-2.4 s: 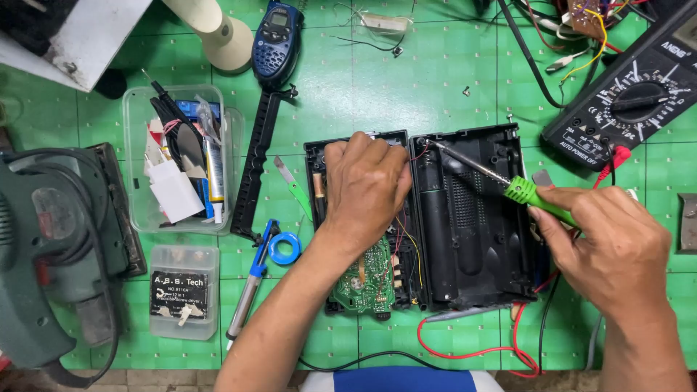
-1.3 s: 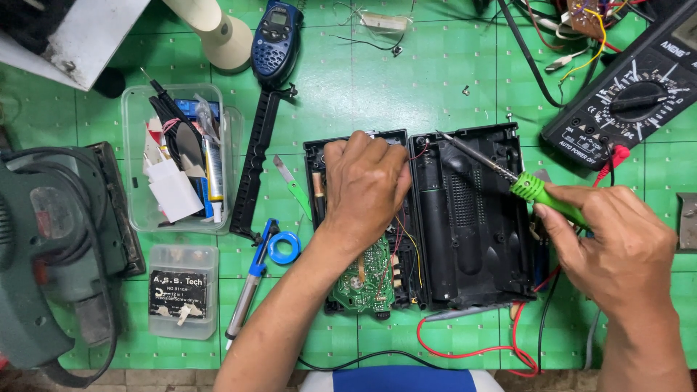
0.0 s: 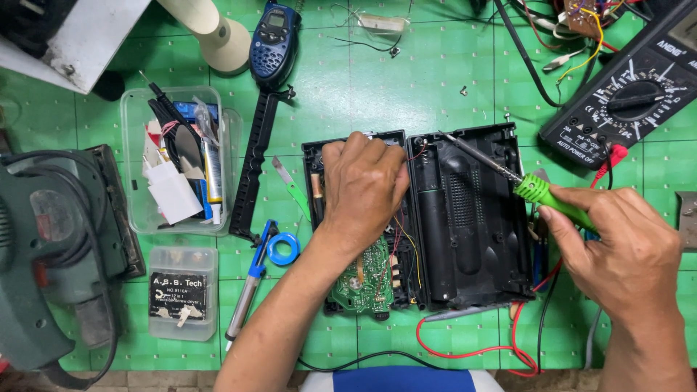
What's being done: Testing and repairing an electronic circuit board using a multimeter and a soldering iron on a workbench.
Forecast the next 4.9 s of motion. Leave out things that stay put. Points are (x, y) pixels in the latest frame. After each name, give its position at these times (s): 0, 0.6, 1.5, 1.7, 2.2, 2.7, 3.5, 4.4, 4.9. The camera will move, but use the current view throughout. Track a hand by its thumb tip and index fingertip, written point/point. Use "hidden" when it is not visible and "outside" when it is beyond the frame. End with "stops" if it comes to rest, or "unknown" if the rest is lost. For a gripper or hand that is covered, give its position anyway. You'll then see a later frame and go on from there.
green-handled soldering iron: (531, 188) (536, 189) (596, 213) (600, 233) (586, 260) (588, 263) (584, 266) (579, 266) (579, 258)
thin yellow wire: (412, 241) (412, 241) (412, 241) (412, 241) (412, 241) (391, 214) (386, 207) (429, 290) (430, 284)
left hand: (399, 163)/(394, 169) (400, 163)/(394, 169) (318, 219)/(305, 197) (366, 293)/(356, 291) (395, 247)/(412, 251) (402, 232)/(417, 233) (401, 232)/(405, 240) (405, 233)/(407, 238) (413, 244)/(421, 239)
right hand: (546, 201)/(559, 197) (549, 205)/(561, 194) (608, 240)/(631, 222) (610, 258)/(633, 242) (591, 280)/(612, 262) (595, 283)/(616, 264) (591, 286)/(609, 267) (586, 285)/(606, 264) (585, 277)/(604, 257)

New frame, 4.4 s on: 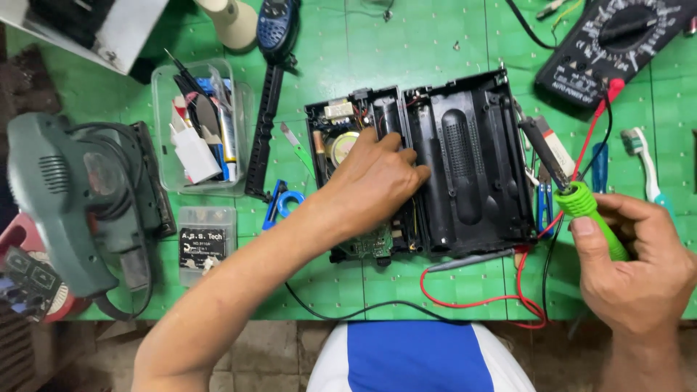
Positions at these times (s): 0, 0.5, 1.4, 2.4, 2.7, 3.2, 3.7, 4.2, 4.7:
green-handled soldering iron: (575, 200) (576, 194) (566, 192) (510, 179) (510, 179) (512, 180) (559, 212) (525, 247) (494, 240)
thin yellow wire: (413, 212) (396, 184) (404, 180) (359, 168) (357, 166) (367, 163) (353, 175) (384, 208) (373, 203)
left hand: (401, 181)/(403, 185) (403, 181)/(408, 173) (410, 176)/(428, 152) (435, 206)/(445, 193) (427, 200)/(434, 201) (428, 205)/(438, 203) (408, 207)/(415, 201) (407, 226)/(420, 223) (406, 222)/(417, 218)
right hand: (583, 217)/(603, 195) (582, 211)/(602, 190) (525, 218)/(517, 213) (480, 203)/(508, 238) (477, 206)/(483, 214) (480, 207)/(482, 208) (555, 237)/(550, 224) (541, 267)/(521, 272) (508, 255)/(471, 250)

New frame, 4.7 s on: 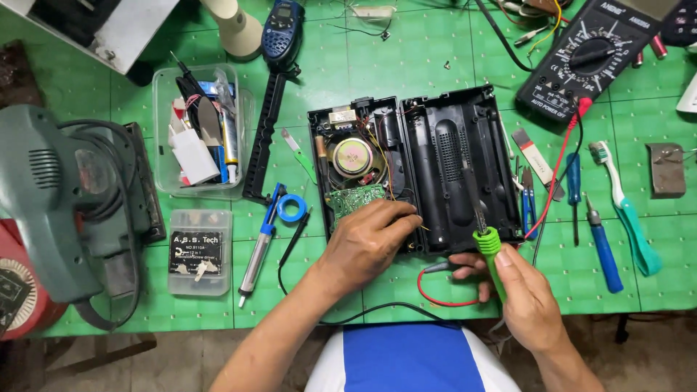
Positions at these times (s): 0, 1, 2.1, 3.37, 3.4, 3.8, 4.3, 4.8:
green-handled soldering iron: (487, 241) (520, 248) (527, 297) (520, 286) (520, 286) (521, 292) (513, 302) (513, 303)
thin yellow wire: (392, 194) (401, 188) (387, 176) (405, 186) (405, 186) (423, 218) (426, 232) (428, 229)
left hand: (409, 222)/(418, 218) (414, 219)/(419, 223) (429, 217)/(418, 224) (407, 198)/(408, 190) (405, 197)/(407, 189) (421, 220)/(422, 215) (424, 225)/(417, 226) (424, 225)/(419, 224)
right hand: (501, 254)/(465, 252) (537, 266)/(520, 276) (545, 316)/(553, 300) (537, 302)/(538, 288) (536, 302)/(538, 287) (537, 311)/(541, 298) (531, 322)/(536, 307) (527, 320)/(540, 309)

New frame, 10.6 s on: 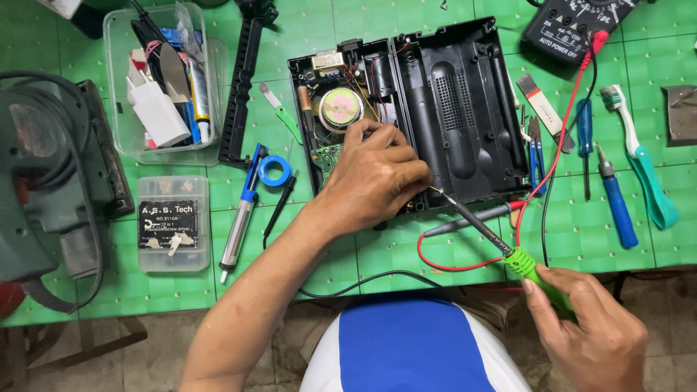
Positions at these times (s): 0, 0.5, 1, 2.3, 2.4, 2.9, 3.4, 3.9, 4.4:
green-handled soldering iron: (519, 261) (520, 261) (519, 262) (519, 260) (520, 259) (543, 256) (575, 243) (576, 227) (576, 211)
right hand: (527, 279)/(542, 276) (528, 280)/(543, 275) (527, 279)/(541, 276) (527, 278)/(541, 274) (527, 277)/(541, 273) (556, 271)/(579, 262) (582, 261)/(605, 252) (582, 243)/(598, 237) (578, 228)/(593, 221)

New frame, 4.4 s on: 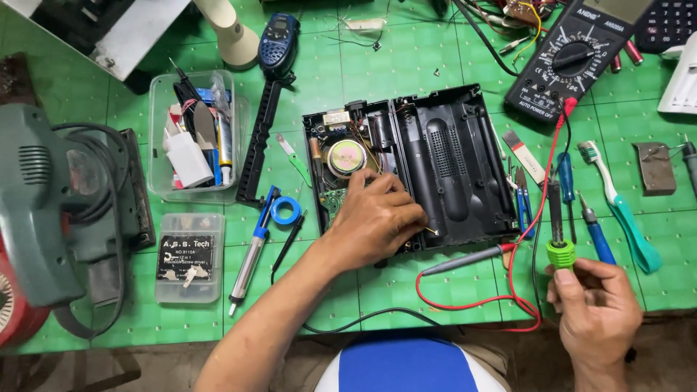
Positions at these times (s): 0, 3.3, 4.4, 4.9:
green-handled soldering iron: (561, 254) (680, 248) hidden hidden
thin yellow wire: (427, 229) (399, 201) stops
right hand: (563, 270)/(578, 264) (679, 269)/(690, 267) unknown

